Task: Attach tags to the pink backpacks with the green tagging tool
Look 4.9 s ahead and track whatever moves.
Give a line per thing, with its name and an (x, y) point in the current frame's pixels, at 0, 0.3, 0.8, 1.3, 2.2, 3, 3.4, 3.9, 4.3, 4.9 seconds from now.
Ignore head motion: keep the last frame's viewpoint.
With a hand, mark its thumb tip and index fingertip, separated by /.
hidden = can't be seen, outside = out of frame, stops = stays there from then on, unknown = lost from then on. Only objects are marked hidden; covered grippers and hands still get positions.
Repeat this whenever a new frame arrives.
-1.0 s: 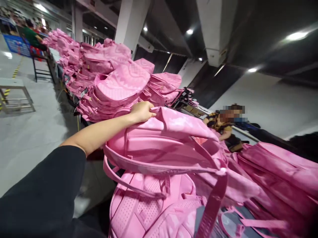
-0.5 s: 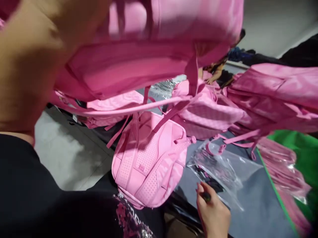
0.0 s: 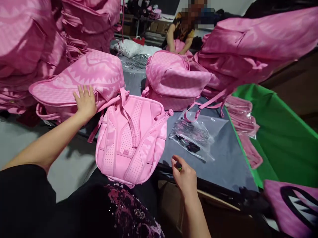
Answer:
pink shark-print backpack: (93, 87) (86, 86) stops
pink shark-print backpack: (132, 140) (132, 139) (136, 142) (136, 146) (138, 143) (138, 137) (136, 137) (137, 137) (139, 145) (146, 176)
green pen-shaped tagging tool: (178, 167) (149, 152) (170, 147) (164, 161) (172, 162) (173, 150) (170, 148) (170, 148) (171, 157) (160, 161)
right hand: (173, 159)/(172, 155) (140, 152)/(136, 146) (166, 145)/(174, 148) (162, 160)/(164, 160) (168, 155)/(171, 156) (166, 142)/(166, 147) (162, 142)/(164, 146) (162, 142)/(164, 146) (166, 148)/(170, 141) (155, 154)/(154, 147)

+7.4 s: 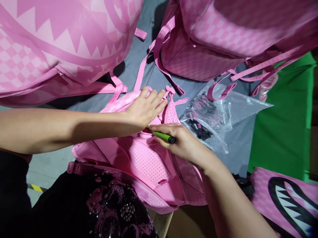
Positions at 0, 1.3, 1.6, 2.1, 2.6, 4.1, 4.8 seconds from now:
pink shark-print backpack: (142, 153) (143, 156) (144, 158) (144, 157) (145, 153) (139, 151) (135, 149)
green pen-shaped tagging tool: (161, 136) (164, 137) (143, 145) (137, 139) (130, 133) (118, 127) (117, 126)
left hand: (151, 112)/(167, 101) (149, 116)/(167, 99) (115, 127)/(145, 94) (108, 117)/(139, 97) (102, 114)/(133, 89) (104, 111)/(128, 86) (106, 110)/(127, 86)
right hand: (156, 137)/(146, 132) (156, 138)/(149, 134) (137, 144)/(130, 139) (131, 139)/(124, 133) (123, 134)/(118, 126) (112, 126)/(109, 122) (113, 126)/(108, 122)

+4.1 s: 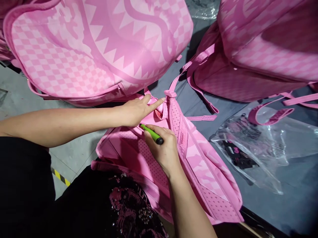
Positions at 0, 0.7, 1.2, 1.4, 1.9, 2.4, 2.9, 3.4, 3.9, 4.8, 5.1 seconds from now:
pink shark-print backpack: (164, 162) (160, 159) (147, 151) (143, 153) (145, 156) (160, 173) (160, 173) (151, 163) (150, 161) (150, 158) (150, 161)
green pen-shaped tagging tool: (152, 134) (151, 132) (269, 179) (269, 179) (271, 179) (275, 179) (225, 147) (158, 130) (149, 126) (179, 121) (185, 137)
black and pink tag: hidden hidden hidden hidden (244, 152) (214, 152) (180, 141) (147, 128) hidden hidden hidden
left hand: (138, 118)/(164, 99) (140, 117)/(163, 99) (142, 116)/(167, 97) (140, 117)/(163, 98) (139, 115)/(162, 97) (200, 149)/(202, 147) (159, 139)/(171, 132) (134, 132)/(139, 128) (129, 128)/(127, 113) (129, 127)/(126, 114) (132, 126)/(129, 115)
right hand: (146, 132)/(144, 128) (147, 132)/(142, 128) (260, 168)/(247, 155) (241, 157)/(240, 146) (253, 160)/(246, 153) (238, 159)/(225, 146) (192, 140)/(193, 143) (159, 132)/(154, 132) (147, 125)/(143, 122) (151, 126)/(149, 128) (190, 139)/(185, 136)

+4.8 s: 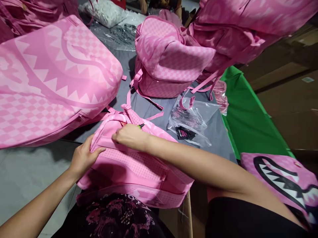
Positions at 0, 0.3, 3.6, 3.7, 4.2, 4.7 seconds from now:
pink shark-print backpack: (55, 83) (55, 83) (136, 149) (136, 149) (139, 147) (144, 143)
pink shark-print backpack: (132, 164) (131, 167) (192, 14) stops
green pen-shaped tagging tool: (140, 126) (148, 135) (144, 144) (146, 152) (168, 158) (188, 158)
left hand: (104, 146)/(98, 135) (106, 143)/(101, 134) (136, 178)/(139, 162) (133, 179)/(135, 163) (171, 144)/(163, 136) (162, 140)/(160, 131)
right hand: (122, 137)/(122, 140) (151, 136)/(148, 135) (136, 155)/(135, 147) (145, 157)/(142, 150) (162, 158)/(166, 153) (182, 154)/(185, 151)

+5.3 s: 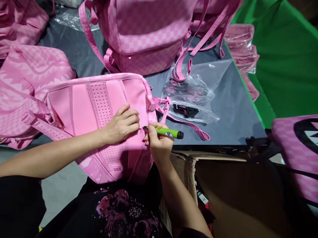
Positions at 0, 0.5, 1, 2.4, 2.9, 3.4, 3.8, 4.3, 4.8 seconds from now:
pink shark-print backpack: (104, 126) (105, 124) (108, 123) (105, 177) (103, 167) (106, 158) (106, 153) (102, 154) (105, 152)
green pen-shaped tagging tool: (165, 132) (162, 128) (162, 125) (101, 195) (112, 160) (115, 140) (116, 137) (117, 137) (120, 135)
left hand: (139, 128)/(136, 127) (139, 126)/(136, 126) (139, 126)/(136, 125) (94, 136)/(99, 111) (98, 132)/(103, 104) (101, 124)/(106, 102) (101, 117)/(109, 102) (109, 123)/(121, 100) (113, 118)/(126, 99)
right hand: (148, 125)/(150, 126) (146, 123)/(147, 125) (144, 121)/(146, 125) (92, 182)/(84, 173) (102, 160)/(99, 151) (108, 144)/(108, 141) (109, 141)/(106, 137) (110, 139)/(107, 136) (113, 138)/(111, 136)

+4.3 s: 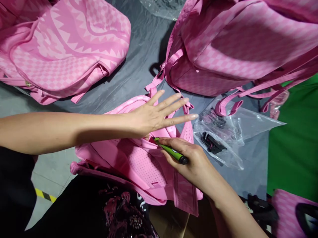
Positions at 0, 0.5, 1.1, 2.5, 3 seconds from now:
pink shark-print backpack: (137, 155) (138, 153) (138, 154) (135, 159) (144, 167)
green pen-shaped tagging tool: (171, 151) (173, 150) (169, 147) (164, 145) (148, 149)
left hand: (156, 127)/(191, 115) (161, 124)/(191, 115) (161, 123)/(187, 113) (151, 125)/(182, 104) (120, 124)/(150, 90)
right hand: (162, 149)/(155, 143) (163, 149)/(158, 143) (161, 145)/(155, 140) (159, 145)/(155, 143) (143, 147)/(138, 142)

